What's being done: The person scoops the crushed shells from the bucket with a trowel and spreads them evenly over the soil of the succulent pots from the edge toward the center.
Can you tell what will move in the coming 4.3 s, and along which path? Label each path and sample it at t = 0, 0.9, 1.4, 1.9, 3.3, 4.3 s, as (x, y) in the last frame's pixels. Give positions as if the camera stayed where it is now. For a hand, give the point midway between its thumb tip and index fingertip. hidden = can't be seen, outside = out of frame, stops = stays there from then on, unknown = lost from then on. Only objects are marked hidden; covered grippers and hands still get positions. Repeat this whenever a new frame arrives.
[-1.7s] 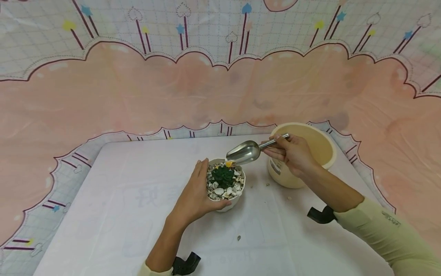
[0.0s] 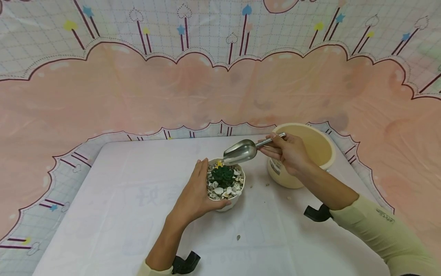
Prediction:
metal garden trowel: (245, 150) (248, 151) (258, 142) (302, 122) (296, 159) (294, 160)
right hand: (265, 136) (267, 137) (281, 128) (332, 105) (294, 133) (288, 141)

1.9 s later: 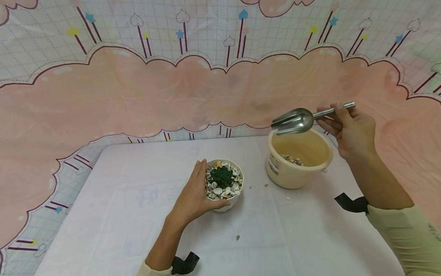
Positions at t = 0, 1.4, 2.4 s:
metal garden trowel: (298, 121) (294, 158) (292, 159)
right hand: (327, 104) (291, 133) (286, 141)

